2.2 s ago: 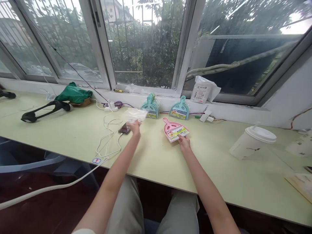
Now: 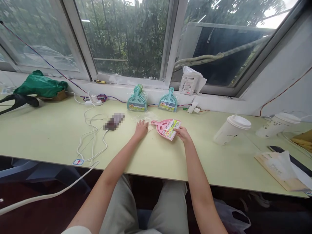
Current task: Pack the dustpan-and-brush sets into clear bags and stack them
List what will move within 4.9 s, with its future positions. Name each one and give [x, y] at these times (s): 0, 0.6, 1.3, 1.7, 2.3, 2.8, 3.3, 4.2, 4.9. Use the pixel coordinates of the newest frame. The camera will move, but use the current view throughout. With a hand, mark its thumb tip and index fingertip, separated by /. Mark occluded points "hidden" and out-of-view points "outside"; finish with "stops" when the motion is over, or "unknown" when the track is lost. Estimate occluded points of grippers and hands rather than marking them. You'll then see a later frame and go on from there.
pink dustpan-and-brush set: [167, 128] [168, 128] [158, 127] [160, 122] [164, 120] [164, 119] [165, 119] [163, 121] [153, 119]
clear plastic bag: [145, 120] [143, 119] [144, 117] [142, 116] [165, 123] [164, 126] [164, 126] [163, 126] [156, 125]
left hand: [147, 127]/[149, 123] [140, 127]/[142, 127] [146, 123]/[147, 122] [145, 118]/[139, 113] [160, 126]/[161, 123] [161, 128]/[159, 122] [157, 124]/[162, 124] [159, 128]/[158, 121] [149, 123]/[150, 121]
right hand: [173, 129]/[174, 126] [174, 129]/[174, 126] [162, 129]/[163, 127] [164, 126]/[165, 125] [166, 126]/[168, 124] [171, 124]/[172, 123] [168, 125]/[171, 122] [166, 126]/[168, 124] [169, 130]/[169, 121]

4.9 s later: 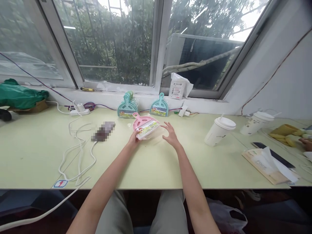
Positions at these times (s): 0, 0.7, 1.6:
pink dustpan-and-brush set: [146, 126] [151, 132] [129, 119]
clear plastic bag: [149, 132] [152, 134] [129, 121]
left hand: [142, 131]/[143, 128] [148, 137]/[148, 134] [120, 129]/[115, 125]
right hand: [162, 136]/[162, 127] [160, 135]/[162, 128] [137, 124]/[138, 122]

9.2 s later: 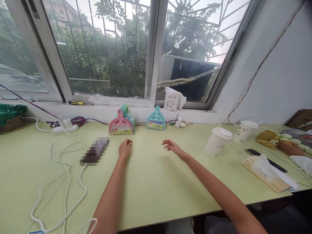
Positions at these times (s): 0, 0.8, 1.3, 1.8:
blue dustpan-and-brush set: [156, 120] [155, 123] [153, 155] [154, 150]
left hand: [128, 144]/[132, 143] [128, 144]/[131, 143] [137, 140]/[139, 142] unknown
right hand: [165, 147]/[162, 144] [165, 130]/[166, 128] [167, 147]/[165, 145] [167, 144]/[166, 140]

